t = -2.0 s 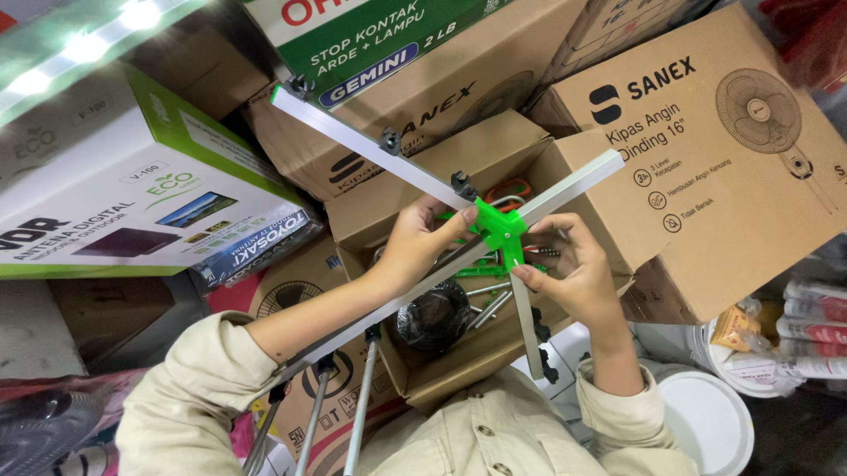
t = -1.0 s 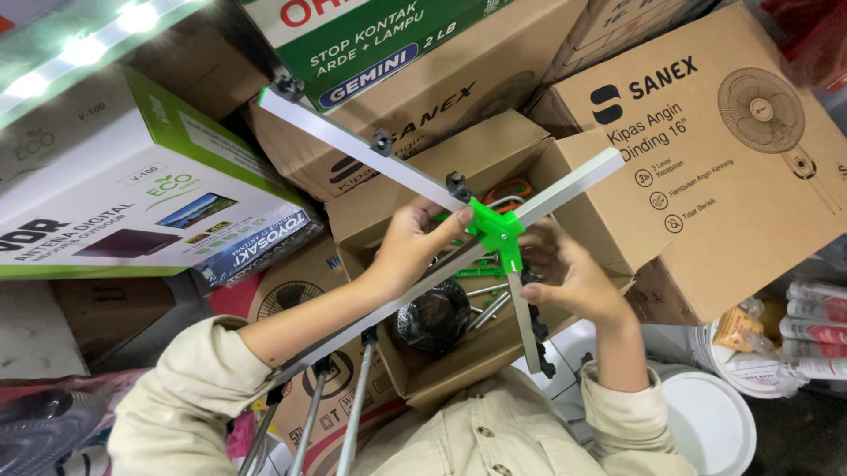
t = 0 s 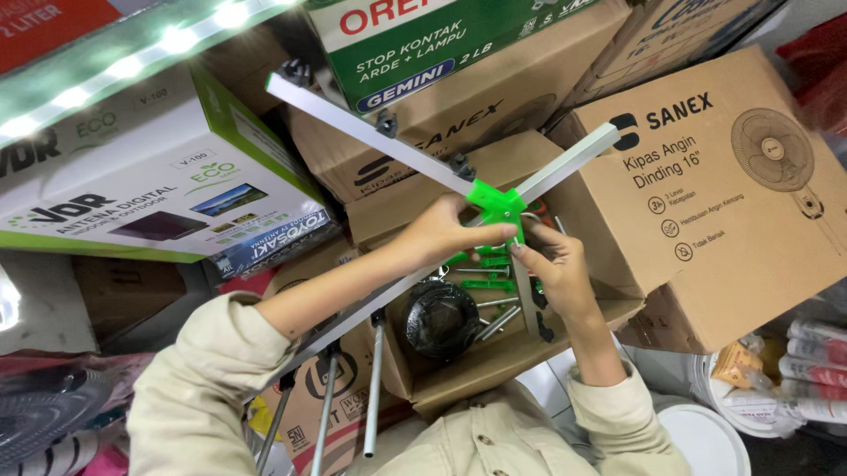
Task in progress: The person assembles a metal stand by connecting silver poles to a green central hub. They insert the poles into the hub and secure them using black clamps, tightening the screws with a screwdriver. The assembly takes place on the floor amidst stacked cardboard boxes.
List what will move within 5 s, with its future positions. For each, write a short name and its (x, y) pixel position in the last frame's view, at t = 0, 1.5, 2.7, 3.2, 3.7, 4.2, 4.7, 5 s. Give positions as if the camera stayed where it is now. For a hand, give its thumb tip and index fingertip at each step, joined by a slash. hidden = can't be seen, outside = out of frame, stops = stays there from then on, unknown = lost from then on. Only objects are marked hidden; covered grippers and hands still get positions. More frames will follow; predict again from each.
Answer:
silver antenna frame with green hub: (498, 208) (493, 212) (496, 218) (499, 222) (500, 226) (497, 224) (503, 229) (502, 231)
left hand: (502, 226)/(507, 202) (505, 236)/(504, 217) (508, 245)/(506, 222) (509, 246)/(504, 221) (513, 251)/(507, 227) (514, 251)/(512, 225) (494, 230)/(503, 222) (492, 242)/(500, 223)
right hand: (513, 249)/(511, 217) (506, 249)/(524, 252) (516, 262)/(521, 255) (515, 260)/(527, 258) (532, 267)/(542, 218) (519, 253)/(553, 241) (514, 246)/(521, 216) (521, 252)/(519, 217)

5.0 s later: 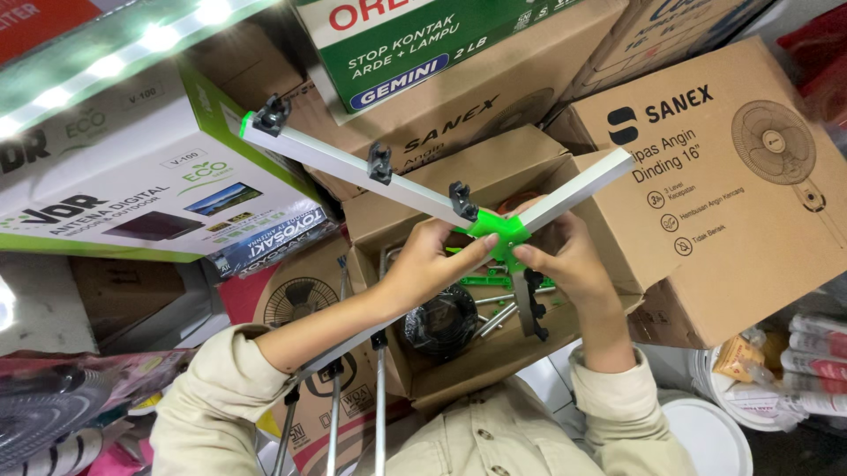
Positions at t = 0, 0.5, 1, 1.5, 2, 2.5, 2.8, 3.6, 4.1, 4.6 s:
silver antenna frame with green hub: (500, 231) (500, 235) (500, 234) (490, 228) (470, 224) (477, 228) (479, 231) (503, 242) (505, 242) (515, 248)
left hand: (490, 243)/(498, 224) (490, 246)/(498, 226) (487, 246)/(498, 227) (480, 239)/(490, 218) (455, 240)/(468, 221) (469, 240)/(478, 220) (464, 246)/(479, 228) (478, 243)/(475, 242) (479, 245)/(477, 243) (489, 260)/(487, 251)
right hand: (519, 252)/(518, 217) (565, 212)/(551, 204) (541, 310)/(528, 302) (512, 318)/(505, 319) (486, 331)/(473, 327) (507, 294)/(497, 286) (553, 279)/(549, 269) (511, 256)/(525, 255) (498, 258)/(507, 256) (500, 263)/(509, 263)

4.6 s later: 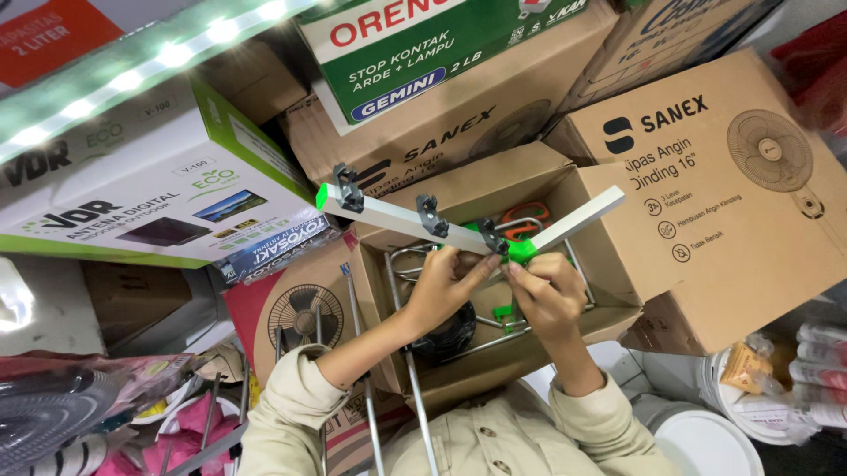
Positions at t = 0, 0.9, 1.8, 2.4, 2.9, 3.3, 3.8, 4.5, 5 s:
silver antenna frame with green hub: (519, 250) (517, 248) (520, 254) (521, 251) (523, 254) (523, 253) (506, 247) (501, 232) (504, 238)
screwdriver with American flag handle: (545, 265) (545, 265) (545, 265) (545, 265) (545, 265) (548, 271) (551, 276) (628, 334) (615, 344)
left hand: (492, 262)/(491, 253) (498, 265)/(500, 250) (492, 260)/(496, 255) (494, 259)/(499, 255) (491, 257)/(496, 253) (488, 254)/(496, 251) (471, 251)/(478, 250) (465, 238)/(471, 232) (469, 242)/(477, 239)
right hand: (503, 265)/(512, 265) (518, 265)/(519, 231) (504, 273)/(523, 265) (504, 266)/(528, 262) (553, 271)/(568, 260) (553, 275)/(549, 262) (569, 294)/(555, 253) (641, 370)/(668, 342) (626, 371)/(651, 344)

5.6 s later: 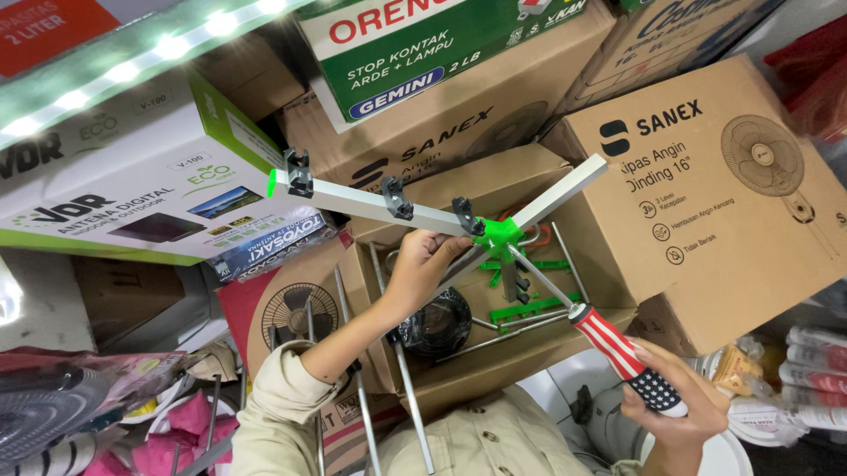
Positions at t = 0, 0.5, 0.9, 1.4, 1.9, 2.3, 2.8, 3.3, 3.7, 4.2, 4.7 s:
silver antenna frame with green hub: (499, 235) (496, 230) (500, 231) (507, 243) (503, 235) (509, 237) (508, 236) (511, 239) (513, 238) stops
screwdriver with American flag handle: (610, 344) (583, 342) (587, 335) (561, 340) (595, 358) (588, 346) (588, 345) (588, 346) (592, 347) (587, 352) (594, 344)
left hand: (464, 241)/(473, 237) (463, 234)/(469, 226) (466, 237)/(473, 230) (474, 247)/(480, 243) (469, 237)/(476, 236) (476, 241)/(482, 240) (477, 241)/(483, 237) (481, 242)/(487, 236) (483, 244)/(488, 237) (487, 241)/(487, 232) (492, 235)/(490, 226)
right hand: (620, 371)/(647, 341) (579, 385)/(602, 341) (609, 349)/(597, 341) (584, 347)/(570, 346) (605, 374)/(620, 347) (598, 366)/(612, 340) (598, 365)/(614, 339) (597, 365)/(612, 340) (600, 364)/(616, 339) (584, 378)/(604, 337) (590, 366)/(612, 338)

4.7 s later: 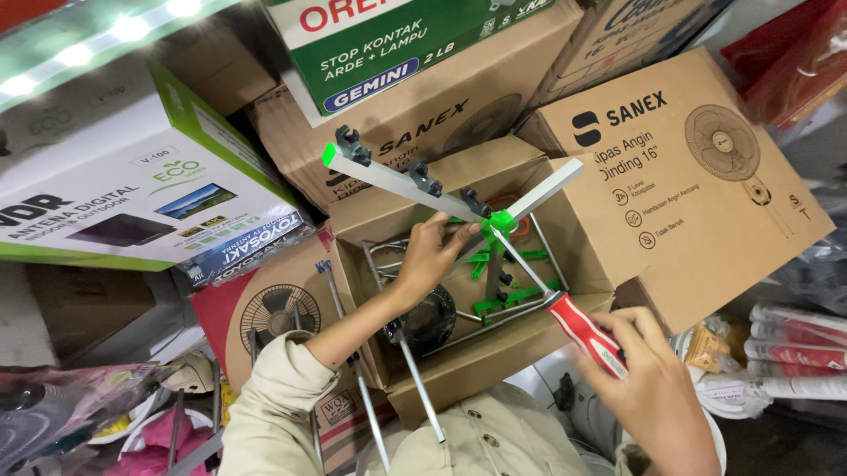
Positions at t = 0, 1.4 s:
right hand: (577, 349)/(596, 321) (562, 334)/(554, 322)

